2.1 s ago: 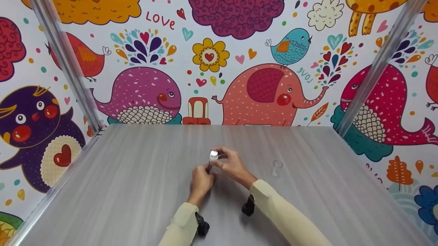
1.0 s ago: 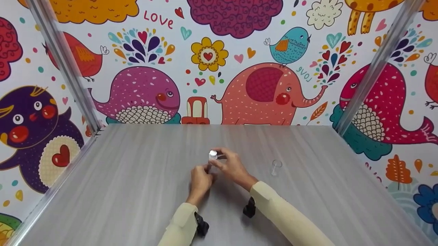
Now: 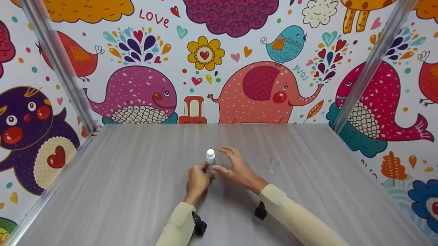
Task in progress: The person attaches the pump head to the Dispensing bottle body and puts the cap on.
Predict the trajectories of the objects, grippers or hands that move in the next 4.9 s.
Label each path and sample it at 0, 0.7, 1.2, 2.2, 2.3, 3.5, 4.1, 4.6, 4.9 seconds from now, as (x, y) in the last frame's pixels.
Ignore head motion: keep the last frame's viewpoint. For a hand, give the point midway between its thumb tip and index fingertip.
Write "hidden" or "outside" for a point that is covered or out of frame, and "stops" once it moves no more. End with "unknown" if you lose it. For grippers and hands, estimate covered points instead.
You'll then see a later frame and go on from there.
right hand: (215, 161) (225, 164) (231, 164) (245, 167) (246, 167) (261, 165) (265, 165) (269, 165) (272, 165)

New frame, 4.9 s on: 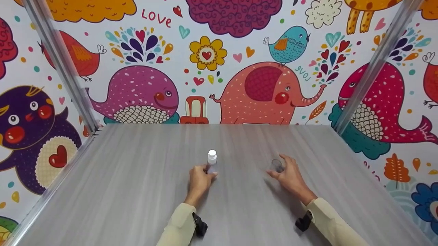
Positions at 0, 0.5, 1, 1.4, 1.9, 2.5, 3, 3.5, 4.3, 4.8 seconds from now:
clear plastic cap: (276, 166) (276, 166) (276, 165) (276, 166) (277, 165) (277, 164) (277, 163) (277, 160) (274, 157) (272, 157)

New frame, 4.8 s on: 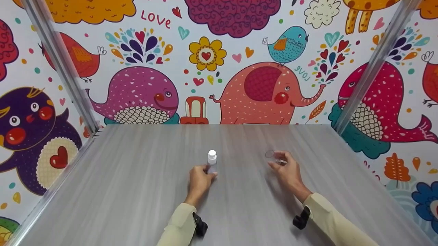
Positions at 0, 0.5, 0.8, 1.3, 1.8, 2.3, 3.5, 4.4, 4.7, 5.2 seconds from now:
clear plastic cap: (272, 156) (269, 156) (268, 156) (264, 156) (259, 156) (256, 155) (249, 156) (245, 155) (243, 155) (241, 155)
right hand: (271, 161) (269, 159) (267, 160) (263, 161) (258, 160) (254, 159) (246, 159) (243, 159) (242, 158) (239, 158)

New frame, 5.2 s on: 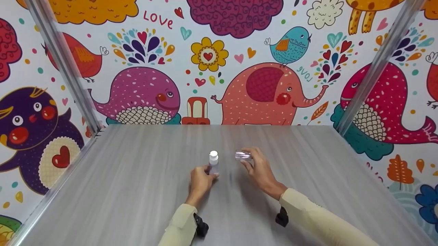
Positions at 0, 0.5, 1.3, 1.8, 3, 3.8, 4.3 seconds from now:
clear plastic cap: (242, 156) (239, 154) (234, 152) (230, 151) (218, 147) (214, 155) (214, 157)
right hand: (240, 159) (237, 157) (232, 156) (228, 154) (217, 149) (211, 153) (210, 153)

